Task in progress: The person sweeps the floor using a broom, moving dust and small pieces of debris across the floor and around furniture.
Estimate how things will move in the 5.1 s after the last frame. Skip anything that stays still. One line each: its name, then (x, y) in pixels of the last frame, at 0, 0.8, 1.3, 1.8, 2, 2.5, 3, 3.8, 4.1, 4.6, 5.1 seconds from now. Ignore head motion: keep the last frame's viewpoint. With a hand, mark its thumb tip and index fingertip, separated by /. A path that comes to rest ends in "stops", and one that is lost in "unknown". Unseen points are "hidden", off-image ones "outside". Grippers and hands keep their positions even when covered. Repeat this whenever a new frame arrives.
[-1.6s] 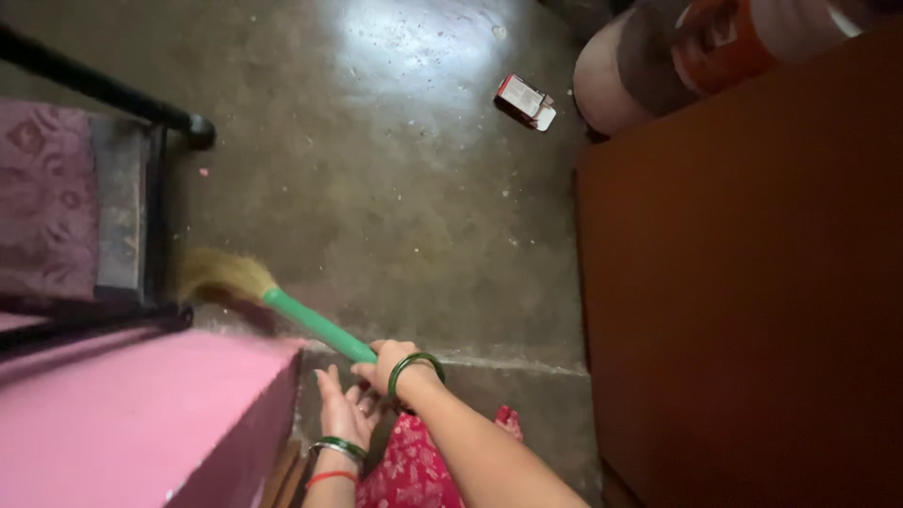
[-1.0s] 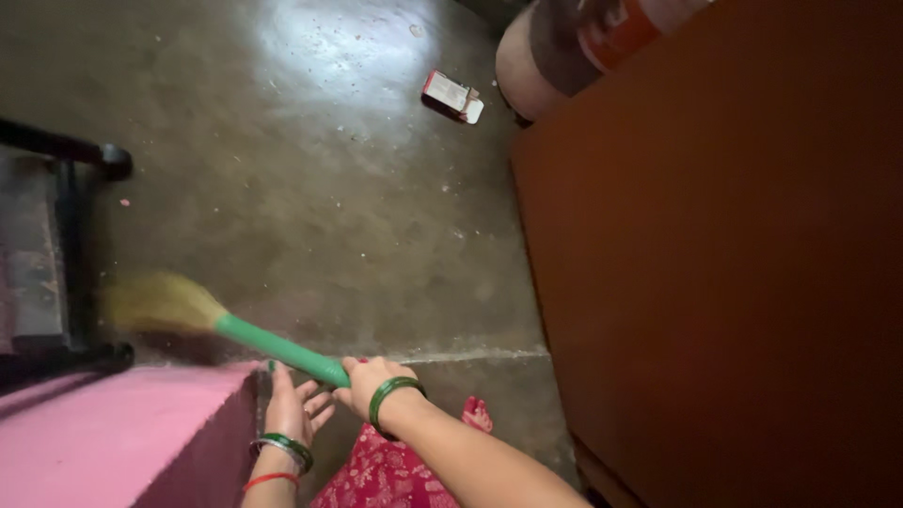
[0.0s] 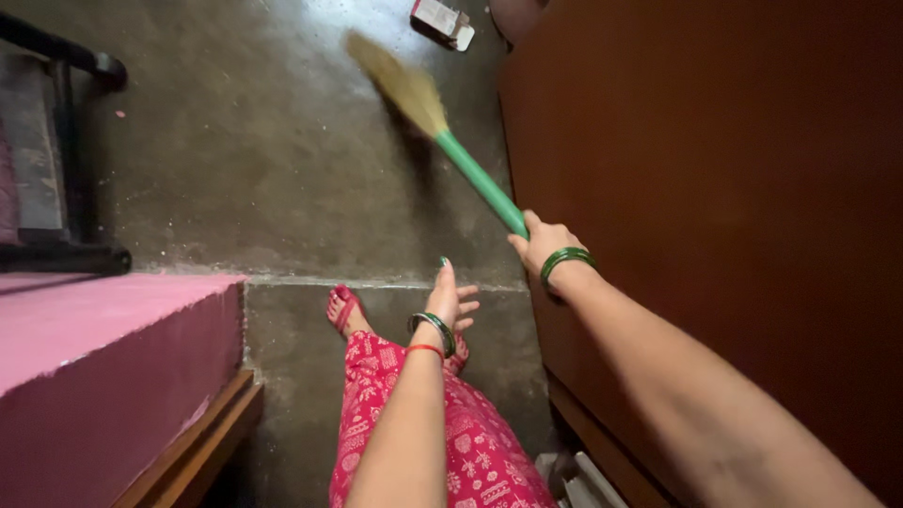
grass broom with green handle: (454, 150) (257, 117) (170, 181) (170, 72) (207, 77) outside outside outside outside outside (399, 207)
left hand: (443, 264)/(445, 270) (274, 244)/(304, 253) (238, 261)/(290, 276) (234, 165)/(272, 184) (248, 148)/(284, 173) (299, 95)/(336, 128) (337, 7)/(383, 56) outside outside (278, 50)/(233, 74) (314, 161)/(306, 178)
right hand: (509, 242)/(523, 229) (305, 223)/(327, 219) (254, 231)/(274, 219) (258, 167)/(282, 153) (289, 150)/(309, 140) (331, 59)/(355, 53) outside outside outside (215, 6)/(209, 24) (327, 166)/(307, 165)

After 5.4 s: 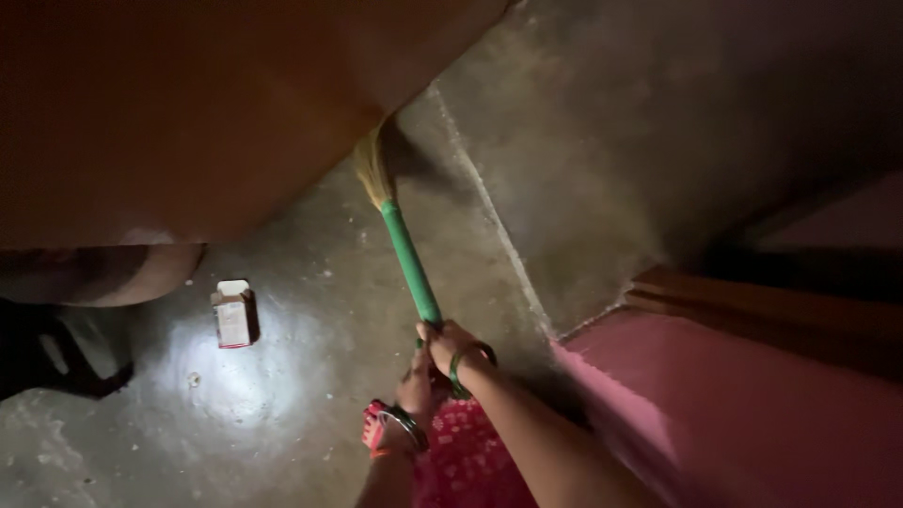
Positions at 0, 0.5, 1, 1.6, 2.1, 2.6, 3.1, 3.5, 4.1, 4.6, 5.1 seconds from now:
grass broom with green handle: (397, 230) (272, 375) outside outside (125, 453) (293, 319) (453, 186) (371, 191) (302, 172) (298, 326) (204, 435)
brown wooden door: (198, 113) (198, 113) (198, 113) outside (747, 27) (652, 136) stops
left hand: (417, 350)/(439, 358) (337, 456)/(340, 455) outside unknown
right hand: (419, 325)/(432, 344) (328, 470)/(347, 456) outside outside outside (302, 480)/(317, 471) (436, 271)/(436, 295) (409, 293)/(427, 299) (372, 249)/(394, 249) (387, 402)/(406, 384) (340, 489)/(365, 472)

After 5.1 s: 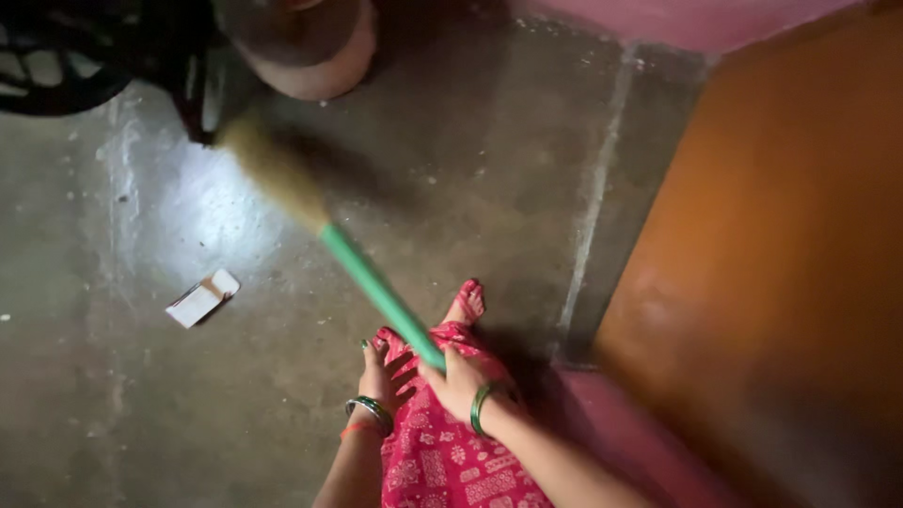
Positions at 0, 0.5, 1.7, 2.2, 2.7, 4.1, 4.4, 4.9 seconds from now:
grass broom with green handle: (340, 247) (325, 246) (433, 319) (441, 246) (339, 310) (563, 187) (553, 159) (374, 264)
left hand: (365, 345)/(389, 343) (330, 344)/(367, 333) (393, 394)/(414, 384) (409, 363)/(429, 357) (378, 373)/(409, 381) (493, 293)/(503, 293) (491, 258)/(509, 271) (387, 360)/(409, 349)
right hand: (421, 364)/(436, 365) (362, 345)/(382, 351) (425, 430)/(433, 455) (448, 379)/(448, 400) (412, 403)/(420, 413) (538, 282)/(526, 308) (526, 227)/(518, 256) (419, 372)/(436, 380)

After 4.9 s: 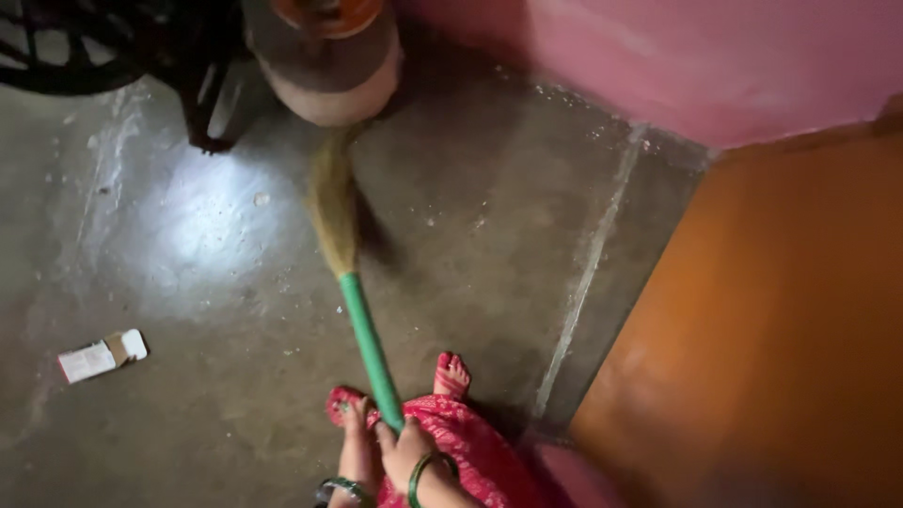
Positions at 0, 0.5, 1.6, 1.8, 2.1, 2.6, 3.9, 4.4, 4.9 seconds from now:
grass broom with green handle: (353, 294) (292, 324) (243, 385) (288, 452) (171, 429) (251, 435) outside outside outside
left hand: (349, 402)/(375, 391) (301, 420)/(345, 403) (179, 492)/(234, 458) (188, 503)/(232, 476) outside/(178, 504) (194, 506)/(240, 483) (24, 462)/(82, 420) outside/(18, 355) outside
right hand: (383, 421)/(400, 433) (322, 442)/(338, 466) outside outside outside outside (63, 449)/(90, 473) outside outside

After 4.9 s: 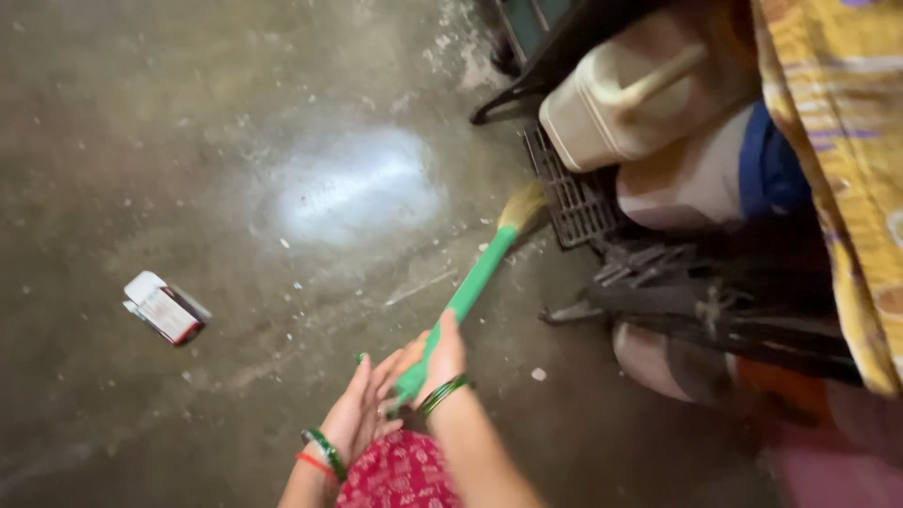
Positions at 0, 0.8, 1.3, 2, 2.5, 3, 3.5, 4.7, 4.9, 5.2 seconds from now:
grass broom with green handle: (491, 254) (434, 280) (431, 201) (405, 286) (252, 230) (326, 182) (406, 115) (451, 26) (447, 11) outside
left hand: (362, 359)/(400, 355) (372, 392)/(396, 398) (332, 401)/(370, 399) (286, 378)/(335, 372) (219, 389)/(268, 384) (234, 309)/(280, 312) (237, 266)/(285, 273) (308, 113)/(334, 131) (343, 75)/(362, 94) (331, 59)/(348, 77)
right hand: (453, 317)/(427, 343) (427, 414)/(430, 437) (413, 326)/(406, 362) (361, 427)/(347, 469) (286, 383)/(289, 423) (319, 306)/(332, 327) (362, 212)/(361, 239) (397, 89)/(394, 114) (406, 51)/(404, 72) (378, 45)/(381, 67)

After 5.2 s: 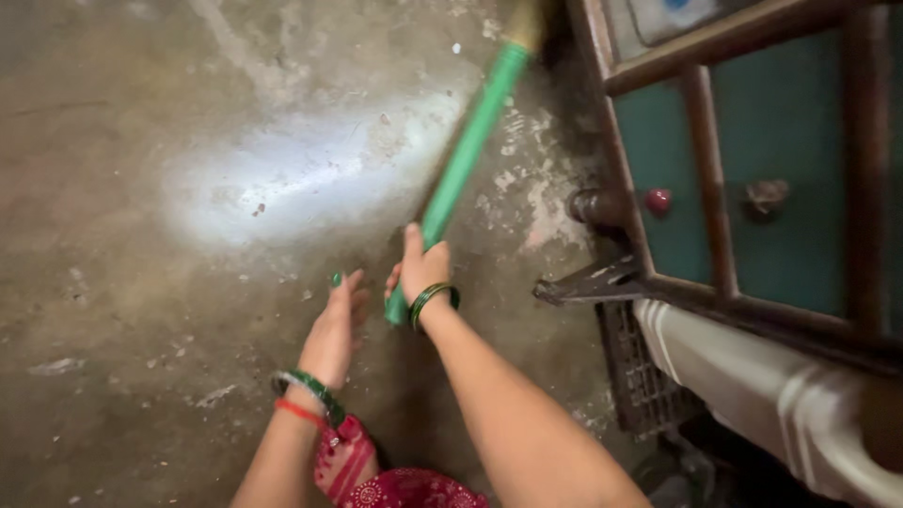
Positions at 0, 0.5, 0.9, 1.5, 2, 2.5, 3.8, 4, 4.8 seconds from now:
grass broom with green handle: (491, 102) (326, 157) (289, 160) outside outside (355, 73) outside outside outside
left hand: (343, 287)/(362, 277) (327, 358)/(350, 347) (290, 349)/(321, 332) (282, 315)/(323, 300) (243, 283)/(300, 270) (295, 382)/(351, 355) outside outside outside
right hand: (414, 227)/(414, 252) (369, 380)/(391, 374) (369, 400)/(390, 384) (358, 286)/(385, 320) (333, 29)/(361, 106) (383, 391)/(392, 422) outside outside outside

